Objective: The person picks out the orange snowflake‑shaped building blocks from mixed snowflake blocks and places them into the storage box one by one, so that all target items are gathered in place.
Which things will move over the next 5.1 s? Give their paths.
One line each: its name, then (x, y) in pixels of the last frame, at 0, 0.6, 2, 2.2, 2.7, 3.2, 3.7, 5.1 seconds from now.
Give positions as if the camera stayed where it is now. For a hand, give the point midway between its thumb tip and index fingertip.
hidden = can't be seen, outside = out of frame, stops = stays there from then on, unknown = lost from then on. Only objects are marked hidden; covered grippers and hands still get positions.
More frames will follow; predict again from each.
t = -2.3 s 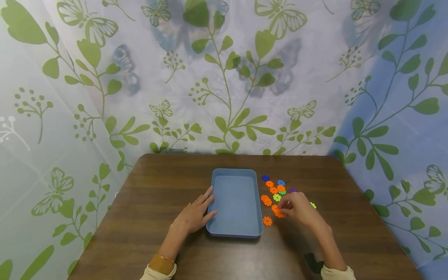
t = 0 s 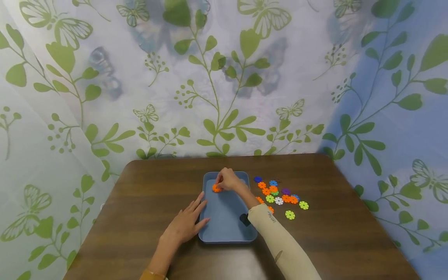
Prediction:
right hand: (220, 186) (220, 187) (268, 178) (278, 187) (287, 198) stops

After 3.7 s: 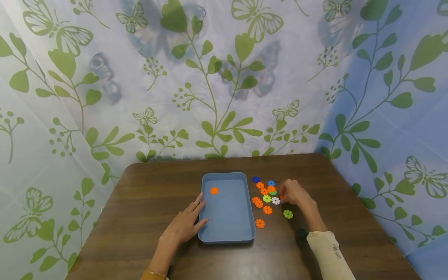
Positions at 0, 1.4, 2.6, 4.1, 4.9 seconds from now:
orange snowflake block: (282, 197) (284, 198) (239, 190) (215, 201) (214, 201)
right hand: (285, 199) (286, 198) (241, 188) (217, 199) (217, 199)

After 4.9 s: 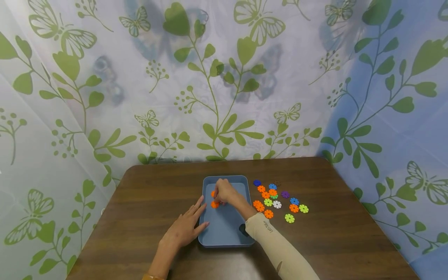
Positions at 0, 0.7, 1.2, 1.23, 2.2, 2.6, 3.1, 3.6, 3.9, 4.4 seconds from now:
right hand: (218, 202) (218, 202) (219, 200) (218, 200) (240, 175) (262, 178) (275, 190) (277, 193) stops

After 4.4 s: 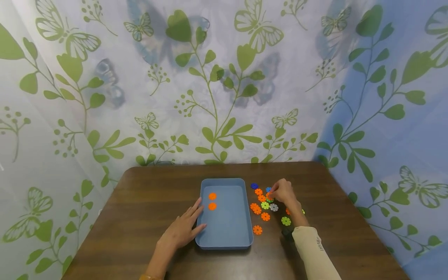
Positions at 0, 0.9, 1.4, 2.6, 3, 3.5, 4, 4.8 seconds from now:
orange snowflake block: (270, 194) (269, 189) (264, 182) (223, 196) (215, 205) (213, 215) stops
right hand: (274, 197) (274, 187) (269, 180) (226, 194) (217, 203) (215, 212) stops

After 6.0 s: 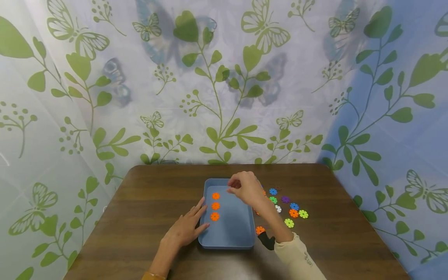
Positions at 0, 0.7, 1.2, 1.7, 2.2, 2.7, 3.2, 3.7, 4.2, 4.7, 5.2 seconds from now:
orange snowflake block: (293, 213) (293, 213) (292, 212) (292, 212) (293, 214) (293, 213) (292, 210) (266, 198) (232, 202) (217, 219) (214, 228)
right hand: (231, 190) (283, 204) (296, 213) (296, 213) (298, 215) (297, 214) (294, 208) (271, 196) (236, 201) (219, 216) (215, 226)

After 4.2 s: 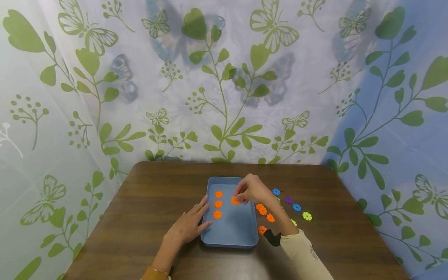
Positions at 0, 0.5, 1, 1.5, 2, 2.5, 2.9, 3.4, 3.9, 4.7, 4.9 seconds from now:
orange snowflake block: (235, 201) (220, 217) (216, 226) (217, 227) (216, 227) (217, 226) (217, 223) stops
right hand: (239, 200) (222, 214) (217, 224) (218, 225) (220, 224) (222, 227) (222, 224) (228, 207) (268, 191) (278, 212) (277, 216)

